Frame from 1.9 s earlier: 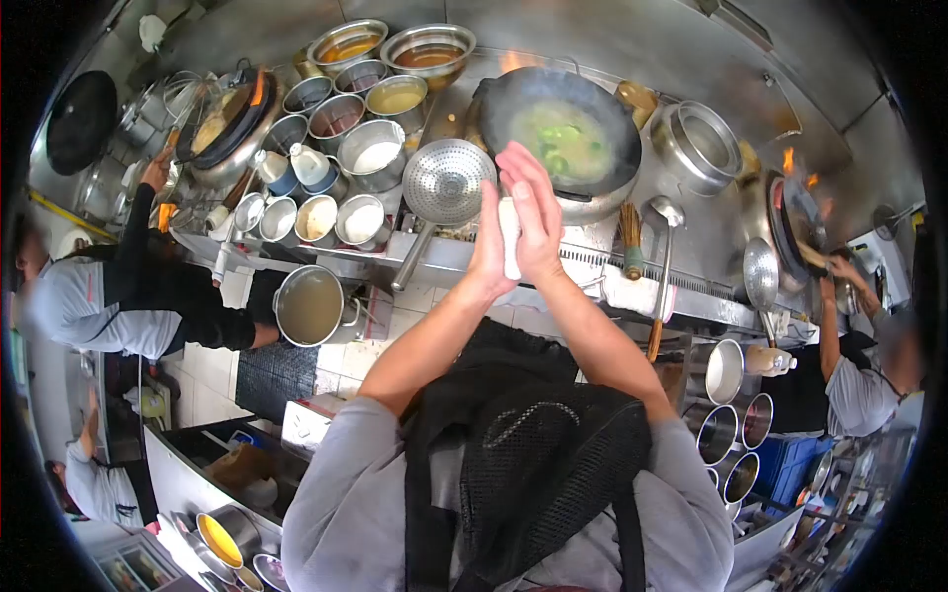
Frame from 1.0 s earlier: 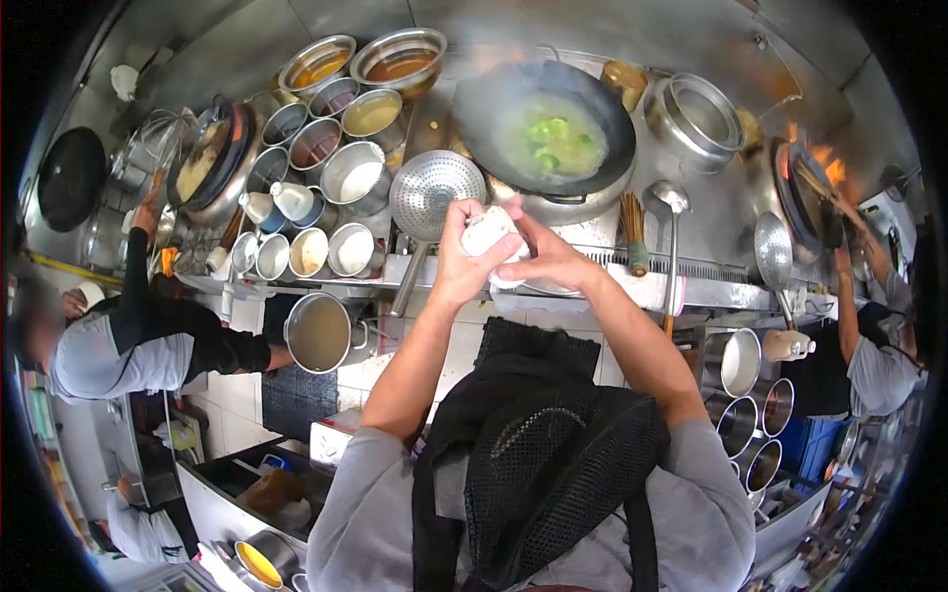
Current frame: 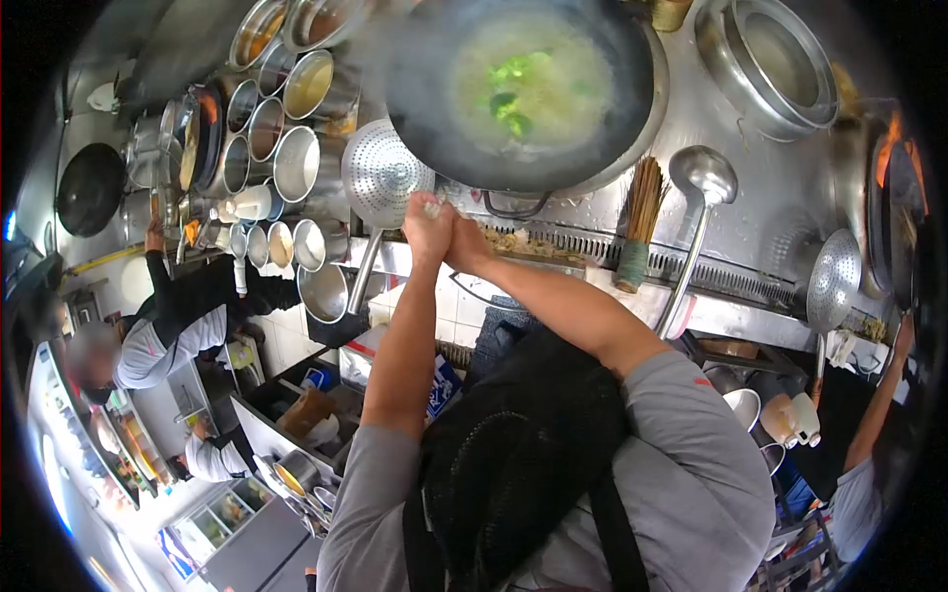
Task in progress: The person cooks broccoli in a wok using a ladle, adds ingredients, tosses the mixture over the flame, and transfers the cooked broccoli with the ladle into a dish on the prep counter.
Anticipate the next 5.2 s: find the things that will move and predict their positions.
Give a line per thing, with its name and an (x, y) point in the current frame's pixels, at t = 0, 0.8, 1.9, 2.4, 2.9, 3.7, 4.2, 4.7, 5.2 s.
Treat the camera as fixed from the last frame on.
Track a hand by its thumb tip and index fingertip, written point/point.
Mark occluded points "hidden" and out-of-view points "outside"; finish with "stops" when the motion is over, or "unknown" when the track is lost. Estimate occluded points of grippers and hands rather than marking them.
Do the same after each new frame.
white cloth: (432, 212) (363, 283) (451, 249) (502, 204) (501, 203) (465, 236) (434, 271) (436, 274) (446, 260)
long steel ladle with wooden grip: (693, 244) (693, 244) (659, 213) (572, 129) (666, 165) (648, 11) (581, 10) outside outside
large black wok: (520, 89) (520, 89) (520, 89) (520, 89) (518, 81) (517, 96) (502, 121) (471, 102) (503, 83)
broccoli florets: (514, 95) (514, 95) (514, 95) (527, 114) (515, 88) (511, 101) (445, 138) (426, 153) (384, 190)
left hand: (449, 203)/(432, 201) (327, 279)/(358, 261) (405, 242)/(442, 226) (502, 192)/(505, 188) (501, 189)/(505, 187) (453, 229)/(461, 219) (423, 264)/(437, 264) (419, 267)/(432, 259) (431, 252)/(449, 250)
right hand: (430, 236)/(440, 222) (616, 301)/(627, 280) (659, 344)/(664, 300) (604, 208)/(598, 164) (720, 294)/(720, 250) (619, 135)/(643, 70) (537, 137)/(522, 54) (313, 83)/(274, 26) outside

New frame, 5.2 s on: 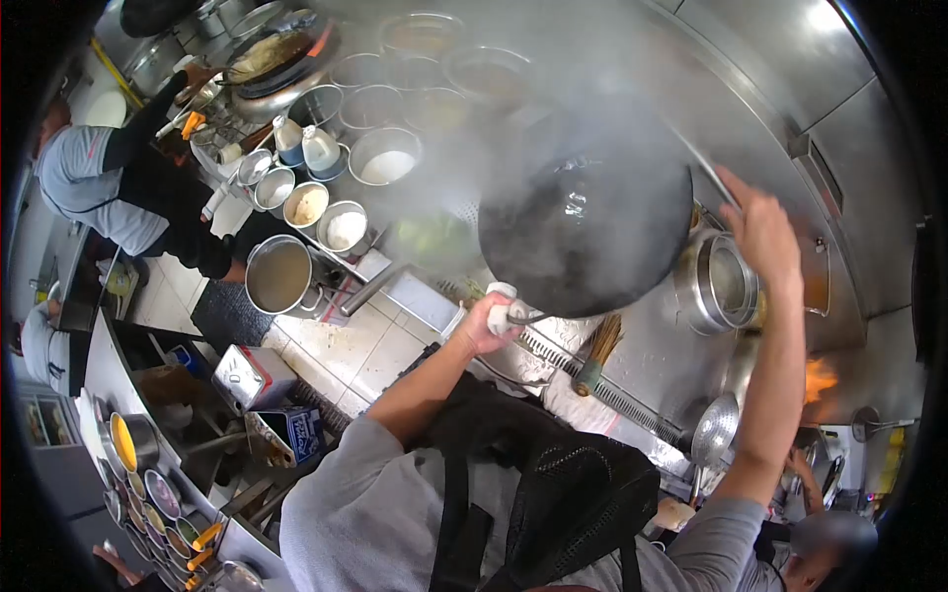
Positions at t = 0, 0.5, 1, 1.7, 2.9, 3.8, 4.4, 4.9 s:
white cloth: (501, 308) (530, 275) (423, 287) (433, 303) stops
long steel ladle with wooden grip: (704, 163) (572, 114) (498, 96) (541, 169) (447, 138) (636, 291) (586, 250) (489, 189)
left hand: (505, 295)/(517, 301) (526, 253)/(507, 261) (428, 284)/(415, 265) (429, 314)/(431, 279) (416, 310)/(403, 274) (560, 334)/(572, 304) (389, 169)/(391, 154) (394, 184)/(398, 162)
right hand: (729, 209)/(722, 170) (586, 160)/(594, 139) (508, 114)/(512, 105) (529, 240)/(549, 220) (450, 163)/(452, 165) (629, 337)/(635, 317) (584, 336)/(599, 308) (494, 270)/(510, 243)

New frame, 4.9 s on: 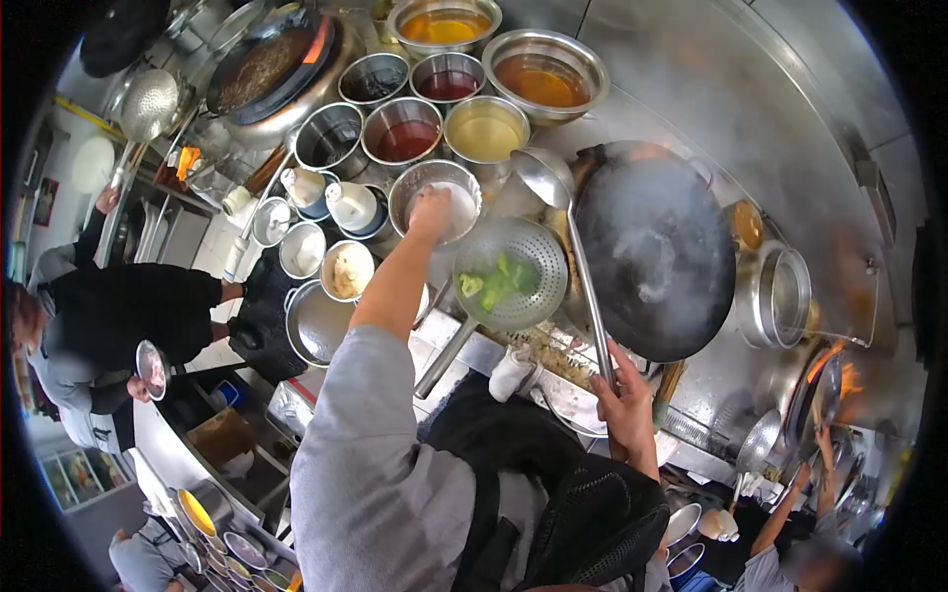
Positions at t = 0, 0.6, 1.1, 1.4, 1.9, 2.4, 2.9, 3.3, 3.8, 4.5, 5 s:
long steel ladle with wooden grip: (584, 274) (589, 301) (616, 324) (673, 348) (692, 352) (700, 350) (688, 346) (687, 342) (704, 336) (706, 359) (741, 429)
perforated steel strainer: (508, 277) (508, 277) (508, 277) (508, 277) (508, 277) (508, 277) (511, 280) (510, 305) (600, 262) (529, 267) (505, 278)
broccoli florets: (496, 281) (496, 281) (496, 281) (496, 281) (496, 281) (496, 281) (499, 287) (499, 313) (590, 270) (673, 297) (692, 332)
left hand: (446, 227)/(447, 197) (472, 199)/(467, 191) (491, 180)/(481, 178) (465, 236)/(456, 234) (465, 259)/(465, 255) (425, 349)/(417, 347) (464, 374)/(463, 372) (477, 422)/(474, 413) (575, 407)/(565, 391) (532, 412)/(516, 396) (499, 379)/(478, 354)
right hand: (596, 382)/(610, 345) (596, 384)/(604, 344) (632, 391)/(625, 351) (666, 405)/(674, 374) (676, 400)/(691, 376) (682, 391)/(693, 368) (665, 385)/(688, 364) (676, 377)/(689, 356) (688, 372)/(700, 350) (717, 399)/(716, 378) (754, 475)/(761, 450)

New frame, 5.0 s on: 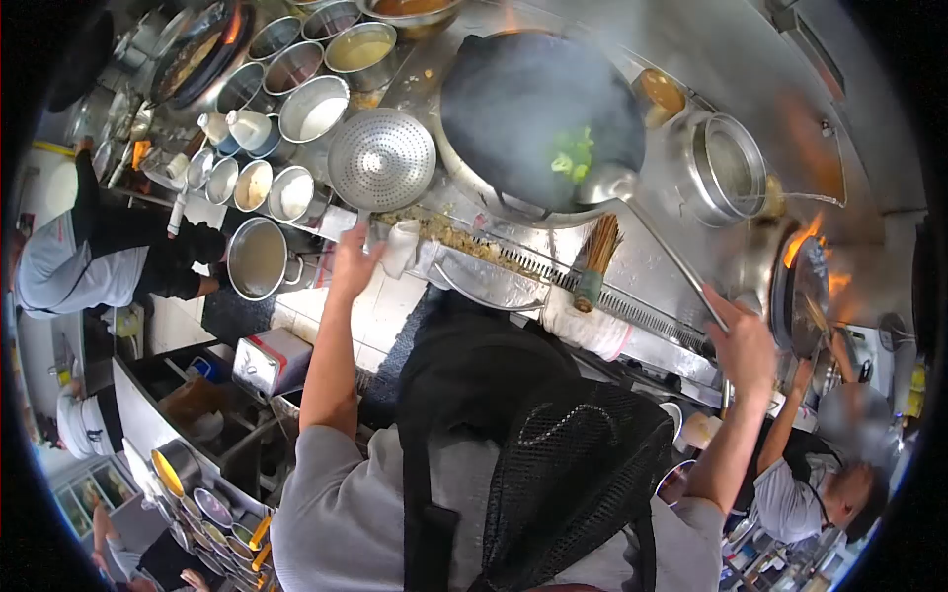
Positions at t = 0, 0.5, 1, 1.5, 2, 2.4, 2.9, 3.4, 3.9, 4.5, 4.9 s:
white cloth: (400, 247) (421, 229) (510, 208) (529, 243) (533, 254) (541, 253) (530, 216) (516, 206) (513, 208) (521, 270) (511, 327)
long steel ladle with wooden grip: (670, 255) (585, 174) (623, 213) (627, 256) (633, 235) (636, 231) (621, 211) (531, 66) (434, 2) (614, 260) (614, 283)
large black wok: (542, 123) (542, 123) (544, 120) (546, 145) (546, 153) (552, 162) (544, 135) (548, 120) (547, 118) (544, 168) (532, 198)
broccoli florets: (572, 155) (518, 103) (534, 154) (572, 123) (546, 145) (570, 149) (531, 142) (514, 108) (514, 108) (542, 141) (564, 112)
left hand: (382, 249)/(360, 228) (427, 218)/(424, 206) (516, 188)/(523, 199) (536, 235)/(537, 234) (538, 249)/(539, 247) (550, 246)/(548, 244) (536, 205)/(535, 205) (530, 198)/(514, 201) (525, 186)/(499, 199) (536, 244)/(536, 241) (528, 301)/(526, 292)
right hand: (714, 321)/(709, 280) (582, 202)/(594, 187) (635, 294)/(641, 263) (656, 316)/(654, 282) (672, 296)/(664, 263) (690, 294)/(677, 260) (655, 314)/(662, 278) (557, 131)/(563, 104) (470, 28)/(466, 5) (675, 332)/(671, 298) (666, 347)/(661, 314)

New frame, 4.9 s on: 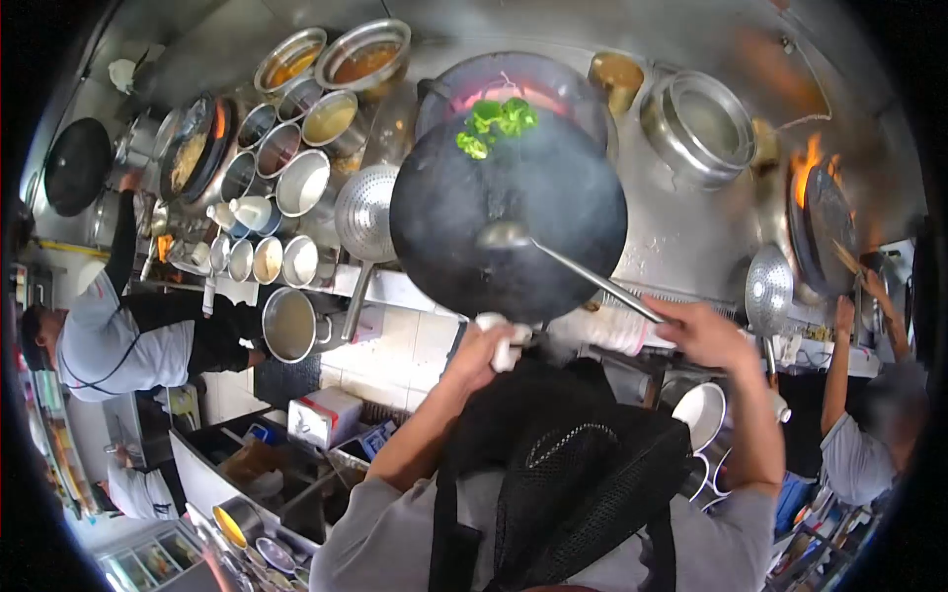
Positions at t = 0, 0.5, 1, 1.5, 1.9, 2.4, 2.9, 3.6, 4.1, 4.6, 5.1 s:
white cloth: (502, 340) (484, 334) (482, 312) (476, 319) (469, 301) (410, 281) (406, 284) hidden hidden hidden hidden
long steel ladle with wooden grip: (587, 274) (583, 272) (584, 222) (558, 226) (511, 268) (547, 257) (484, 242) outside outside outside (404, 390)
large black wok: (508, 215) (500, 217) (502, 201) (506, 164) (505, 195) (502, 134) stops
broccoli florets: (496, 126) (475, 135) (468, 156) (471, 112) (440, 197) (481, 171) (351, 264) outside outside outside outside
left hand: (513, 312)/(513, 304) (494, 313)/(495, 309) (485, 299)/(489, 298) (477, 312)/(457, 289) (467, 282)/(471, 283) (415, 275)/(396, 260) (405, 302)/(372, 307) (497, 540)/(502, 546) (520, 555)/(525, 553) (511, 552)/(514, 550) (452, 512)/(445, 508)
right hand: (659, 326)/(646, 292) (652, 316)/(639, 282) (599, 320)/(606, 290) (537, 302)/(556, 271) (517, 306)/(507, 314) (552, 313)/(548, 288) (537, 312)/(521, 293) outside outside outside (476, 483)/(454, 441)

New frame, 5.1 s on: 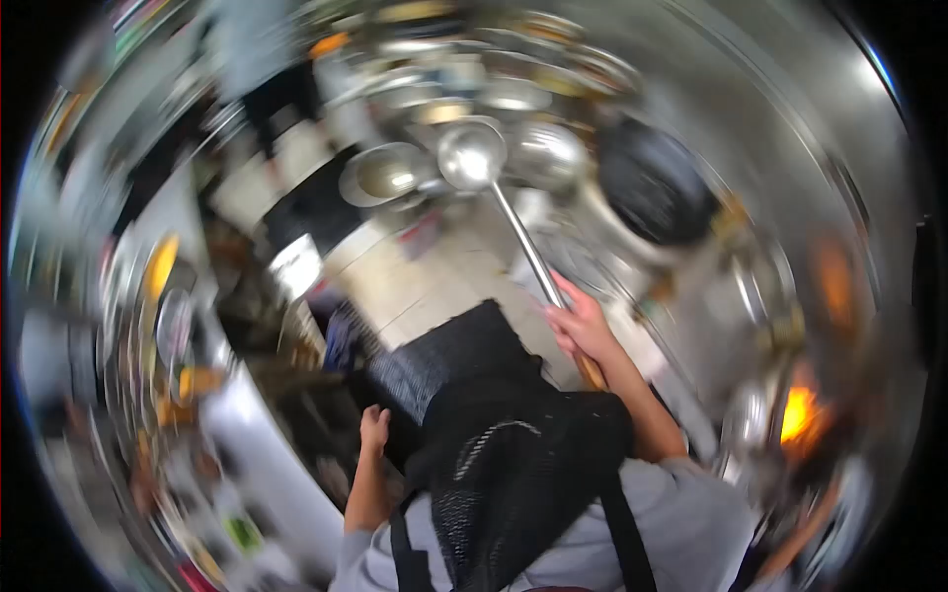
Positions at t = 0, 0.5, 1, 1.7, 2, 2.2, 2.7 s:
long steel ladle with wooden grip: (521, 237) (771, 297) (779, 286) (730, 314) (697, 325) stops
bamboo wok brush: (647, 305) (647, 305) (647, 305) (647, 305) (647, 305) (647, 305) (737, 270)
left hand: (388, 408)/(379, 404) (536, 231)/(530, 226) (642, 150)/(643, 147) (660, 224)/(657, 218) (655, 211)/(656, 202) (576, 190)/(572, 167) (561, 199)/(550, 190)
right hand: (551, 314)/(552, 279) (756, 306)/(768, 302) (788, 281)/(788, 285) (711, 336)/(732, 325) (679, 344)/(696, 338) (661, 296)/(682, 298) (714, 255)/(736, 260)

